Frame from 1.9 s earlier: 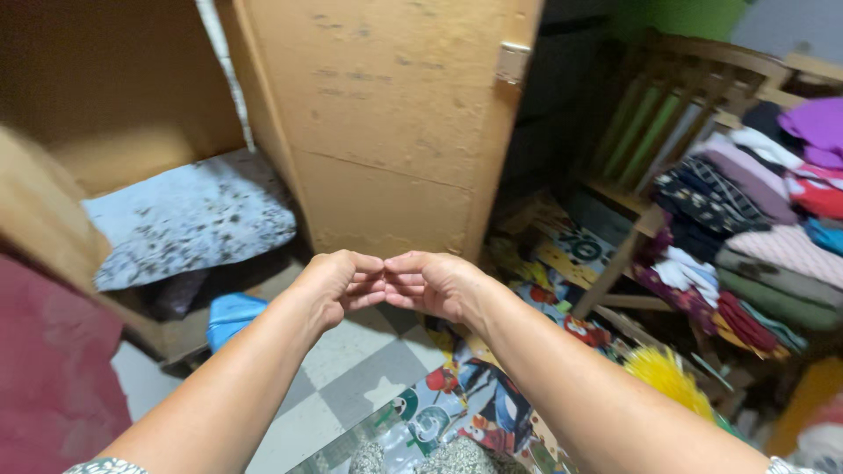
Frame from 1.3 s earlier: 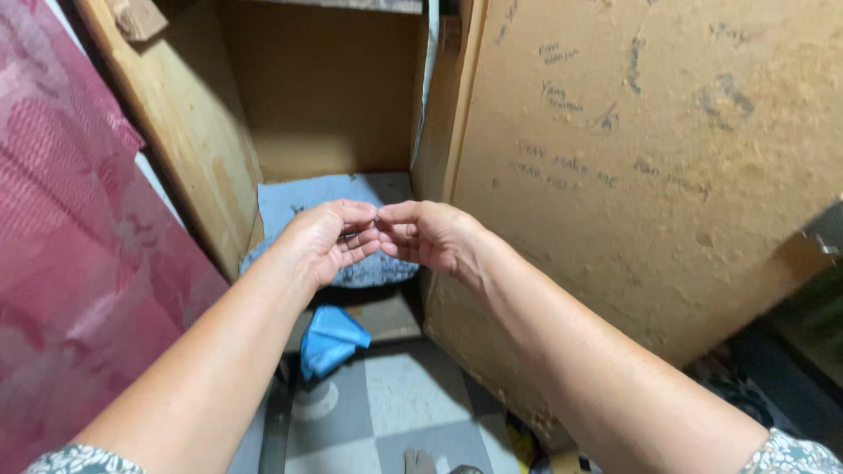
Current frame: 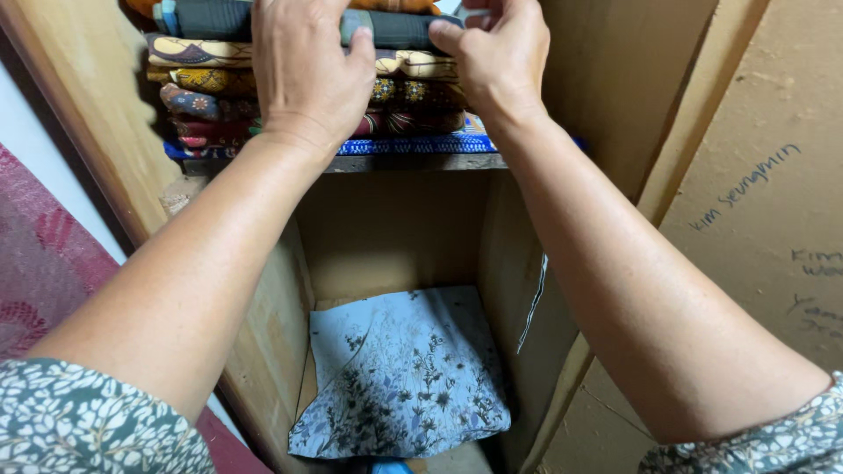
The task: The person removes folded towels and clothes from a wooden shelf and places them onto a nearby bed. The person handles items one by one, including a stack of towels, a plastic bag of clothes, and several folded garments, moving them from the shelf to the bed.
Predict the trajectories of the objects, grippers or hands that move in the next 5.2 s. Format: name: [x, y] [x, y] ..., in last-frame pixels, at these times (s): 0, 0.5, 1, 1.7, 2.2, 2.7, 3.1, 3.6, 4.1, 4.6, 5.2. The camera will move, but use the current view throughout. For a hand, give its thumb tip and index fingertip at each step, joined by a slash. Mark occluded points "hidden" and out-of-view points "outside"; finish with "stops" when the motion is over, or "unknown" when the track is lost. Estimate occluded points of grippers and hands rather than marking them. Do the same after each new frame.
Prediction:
folded rust-orange cloth and light blue towel stack: hidden outside outside [374, 23] [480, 201] [523, 448] outside hidden hidden hidden hidden
purple folded cloth: hidden hidden outside [479, 8] [540, 146] [669, 391] outside hidden hidden hidden hidden
left hand: [363, 38]/[357, 1] [381, 67]/[363, 33] [372, 82]/[352, 37] [403, 77]/[382, 50] [416, 119]/[492, 101] [474, 272]/[521, 270] [647, 390]/[697, 406] outside unknown
right hand: [437, 30]/[468, 7] [390, 23]/outside [371, 19]/outside [481, 56]/outside [610, 252]/[660, 158] [689, 471]/[703, 351] outside unknown

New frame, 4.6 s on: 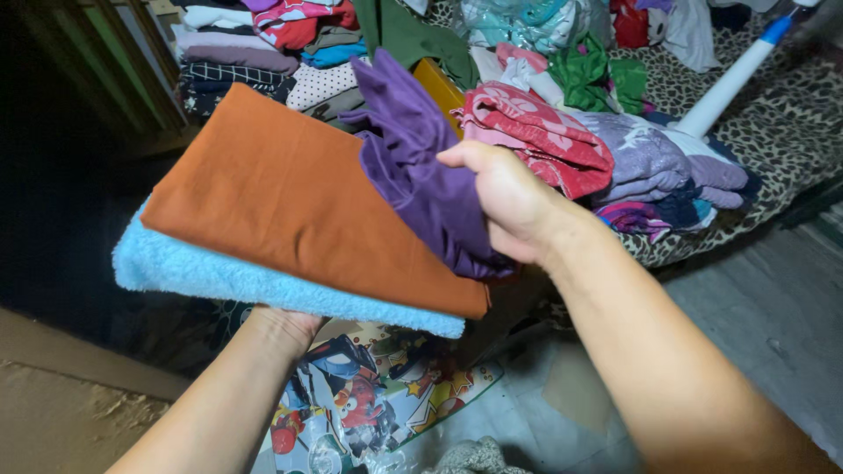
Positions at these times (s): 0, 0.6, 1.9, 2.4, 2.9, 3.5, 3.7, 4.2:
folded rust-orange cloth and light blue towel stack: [290, 224] [378, 162] [599, 26] [565, 84] [581, 75] hidden hidden hidden
purple folded cloth: [421, 171] [480, 136] [649, 6] [590, 64] [593, 45] hidden hidden hidden
left hand: [296, 209]/[348, 198] [367, 169]/[409, 164] outside [486, 62]/[486, 90] [402, 132]/[421, 145] [125, 453]/[167, 421] outside outside
right hand: [448, 157]/[412, 172] [525, 97]/[478, 116] [650, 22]/[670, 11] [557, 121]/[564, 118] [423, 147]/[414, 148] [187, 410]/[171, 415] outside outside

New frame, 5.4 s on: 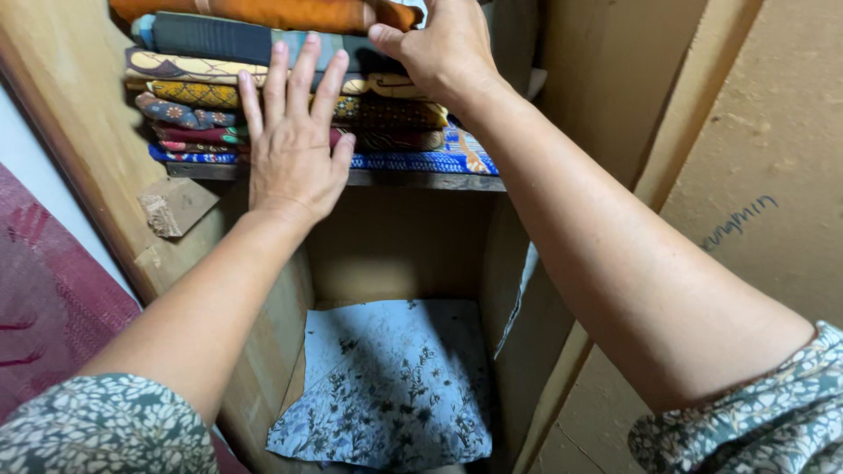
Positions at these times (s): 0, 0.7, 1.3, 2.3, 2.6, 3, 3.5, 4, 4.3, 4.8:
folded orange and dark plaid cloths: [270, 26] [274, 32] [261, 39] [292, 31] [285, 30] [328, 74] [356, 258] [343, 387] [354, 467] outside
left hand: [353, 138]/[339, 52] [360, 152]/[344, 77] [349, 147]/[332, 73] [345, 162]/[342, 106] [346, 167]/[340, 111] [357, 169]/[340, 129] [313, 229]/[344, 220] [325, 373]/[346, 375] [333, 434]/[350, 440] outside
right hand: [379, 39]/[399, 2] [399, 9]/[407, 6] [389, 30]/[406, 26] [393, 84]/[399, 29] [378, 76]/[401, 24] [389, 169]/[419, 98] [471, 407]/[495, 309] outside/[527, 439] outside outside

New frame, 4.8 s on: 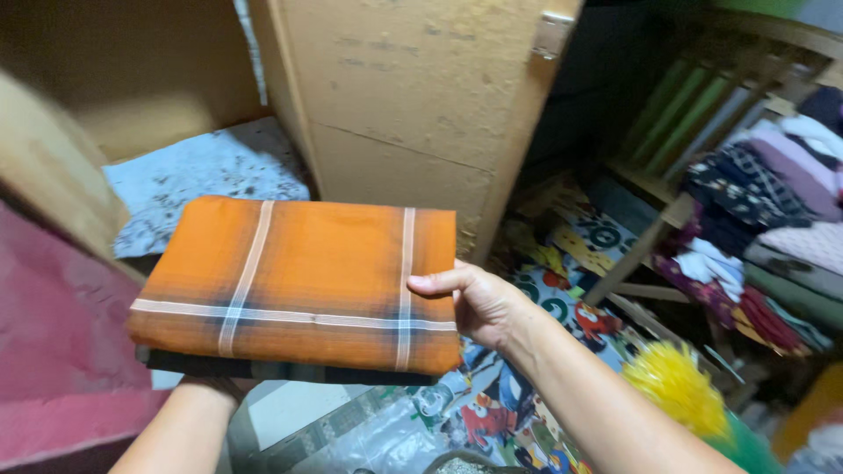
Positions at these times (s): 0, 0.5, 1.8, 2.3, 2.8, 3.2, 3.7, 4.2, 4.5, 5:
folded orange and dark plaid cloths: [303, 287] [634, 329] outside outside outside hidden hidden hidden hidden hidden
left hand: [251, 285]/[275, 296] [542, 253]/[555, 280] outside outside [654, 255]/[663, 268] [444, 235]/[443, 241] [222, 198]/[227, 202] [123, 91]/[134, 93] [10, 35]/outside outside
right hand: [414, 281]/[401, 262] [807, 388]/[762, 369] outside outside [686, 268]/[672, 268] [463, 242]/[461, 233] [240, 192]/[239, 191] [146, 85]/[142, 85] [96, 19]/[93, 11] outside

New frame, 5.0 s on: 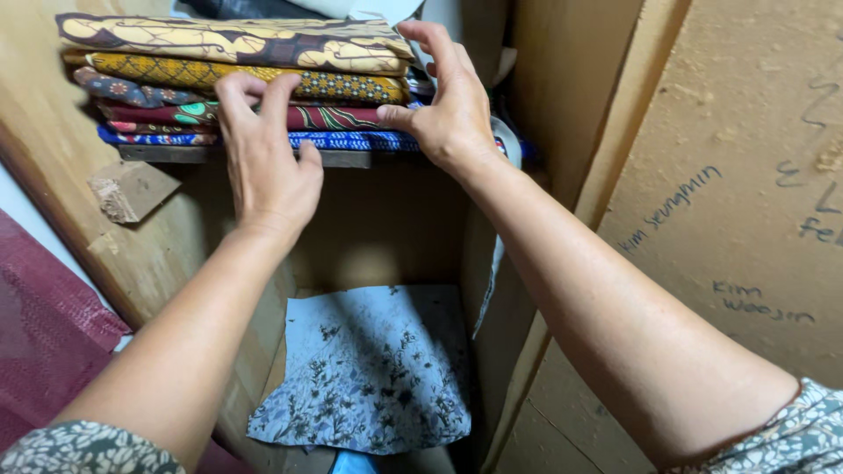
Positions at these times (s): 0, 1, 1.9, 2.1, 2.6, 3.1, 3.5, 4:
folded cream-brown and yellow batik cloths: [244, 55] [236, 34] [297, 202] [305, 252] [298, 383] outside outside outside
left hand: [307, 145]/[292, 81] [348, 170]/[317, 111] [273, 194]/[342, 172] [268, 252]/[343, 216] [201, 399]/[297, 339] outside outside outside
right hand: [378, 120]/[406, 31] [331, 56]/[359, 19] [400, 308]/[442, 251] [447, 389]/[490, 291] [456, 436]/[428, 413] outside outside outside

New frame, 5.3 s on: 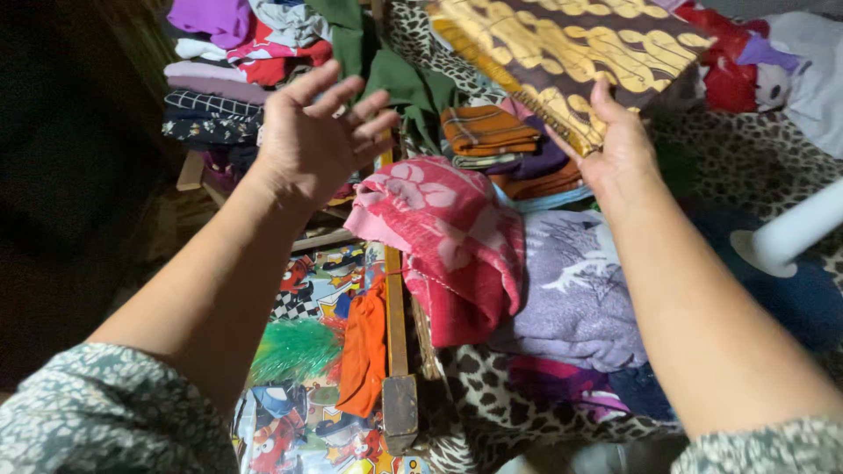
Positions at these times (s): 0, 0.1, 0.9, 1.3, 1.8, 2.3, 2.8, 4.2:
folded cream-brown and yellow batik cloths: [573, 53] [578, 50] [529, 133] [529, 133] hidden hidden hidden hidden
left hand: [327, 69]/[361, 80] [343, 87]/[373, 103] [262, 236]/[286, 233] [63, 350]/[80, 332] outside outside unknown
right hand: [600, 90]/[588, 85] [593, 96]/[583, 92] [303, 241]/[303, 240] [83, 346]/[88, 340] outside outside unknown

